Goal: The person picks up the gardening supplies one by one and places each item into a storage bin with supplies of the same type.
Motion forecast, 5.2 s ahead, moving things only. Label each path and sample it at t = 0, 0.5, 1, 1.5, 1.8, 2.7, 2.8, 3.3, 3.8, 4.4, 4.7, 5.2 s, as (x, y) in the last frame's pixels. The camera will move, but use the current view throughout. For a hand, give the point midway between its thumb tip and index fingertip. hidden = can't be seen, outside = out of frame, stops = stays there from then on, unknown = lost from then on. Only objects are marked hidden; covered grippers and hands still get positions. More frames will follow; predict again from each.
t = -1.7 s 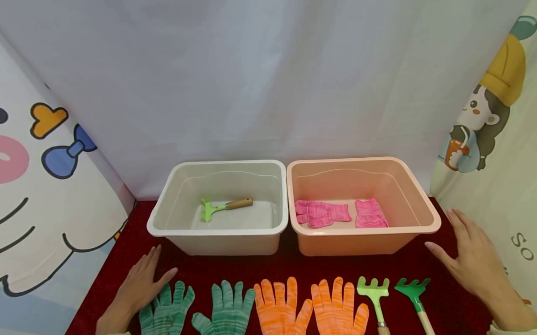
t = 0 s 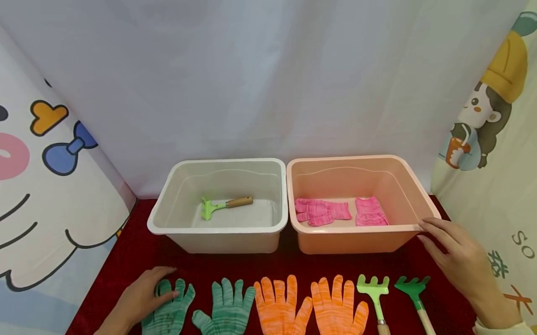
green knit glove: (169, 313) (169, 313) (169, 313) (169, 313) (170, 312) (170, 308) (170, 307) (173, 302) (177, 298) (188, 288) (191, 283) (206, 266)
left hand: (182, 275) (179, 284) (175, 291) (168, 297) (169, 298) (165, 293) (165, 291) (168, 287) (173, 282) (183, 273) (185, 267) (196, 253)
right hand: (408, 230) (407, 230) (408, 230) (407, 231) (407, 231) (401, 230) (401, 229) stops

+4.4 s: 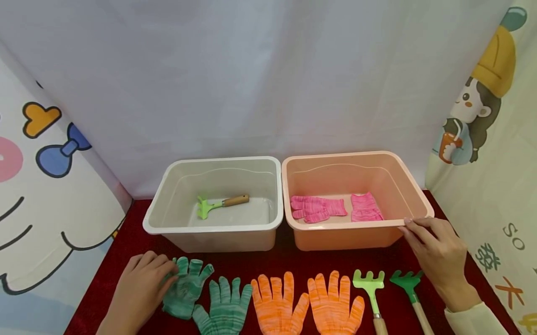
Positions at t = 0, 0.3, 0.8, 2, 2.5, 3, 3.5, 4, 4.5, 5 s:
green knit glove: (185, 288) (188, 282) (202, 264) (246, 250) (262, 249) (276, 248) (290, 250) (306, 251) (316, 240) (321, 223)
left hand: (180, 272) (181, 266) (192, 252) (236, 238) (252, 237) (264, 236) (279, 237) (293, 236) (302, 227) (306, 207)

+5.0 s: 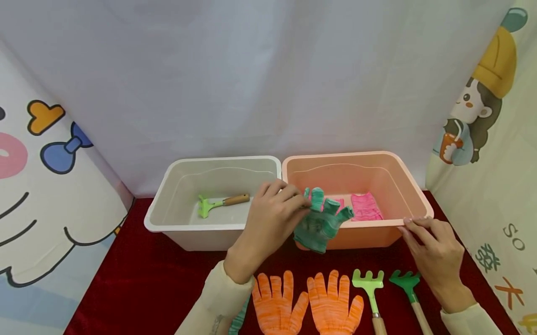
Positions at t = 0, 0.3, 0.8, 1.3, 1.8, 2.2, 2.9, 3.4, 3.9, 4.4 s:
green knit glove: (320, 221) (323, 217) (330, 200) (333, 186) (335, 180) (338, 178) (340, 178) (341, 181) (343, 207) (343, 207)
left hand: (305, 205) (309, 199) (313, 181) (317, 169) (321, 166) (327, 165) (333, 164) (336, 166) stops

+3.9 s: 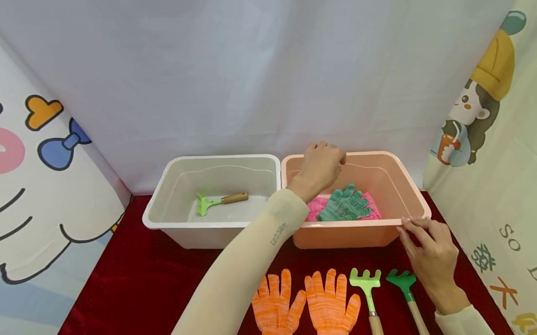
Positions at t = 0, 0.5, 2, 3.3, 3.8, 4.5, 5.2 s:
left hand: (335, 167) (333, 168) (289, 204) (251, 242) (239, 258) (221, 277) (215, 286)

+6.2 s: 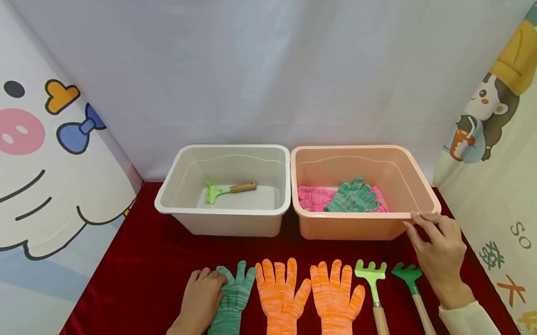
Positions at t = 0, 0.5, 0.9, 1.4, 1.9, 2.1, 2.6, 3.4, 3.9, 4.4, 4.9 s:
green knit glove: (232, 296) (237, 276) (254, 243) (275, 210) (286, 189) (293, 185) (309, 176) (325, 171) (330, 167) (318, 201) (318, 201)
left hand: (226, 283) (229, 264) (242, 237) (259, 207) (272, 186) (278, 181) (293, 171) (310, 164) (315, 162) (315, 169) (310, 180)

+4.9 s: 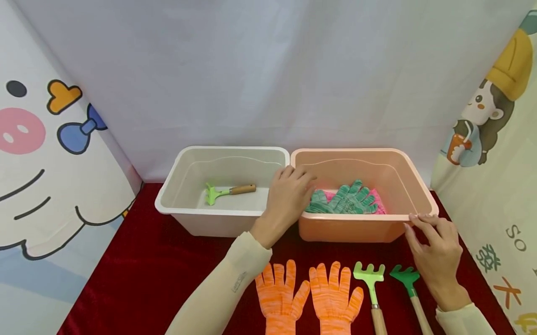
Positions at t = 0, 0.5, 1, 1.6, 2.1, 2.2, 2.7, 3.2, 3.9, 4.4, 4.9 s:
left hand: (310, 182) (297, 199) (283, 216) (268, 235) (260, 250) (259, 253) (260, 266) (262, 277) (262, 280) (262, 280) (269, 268)

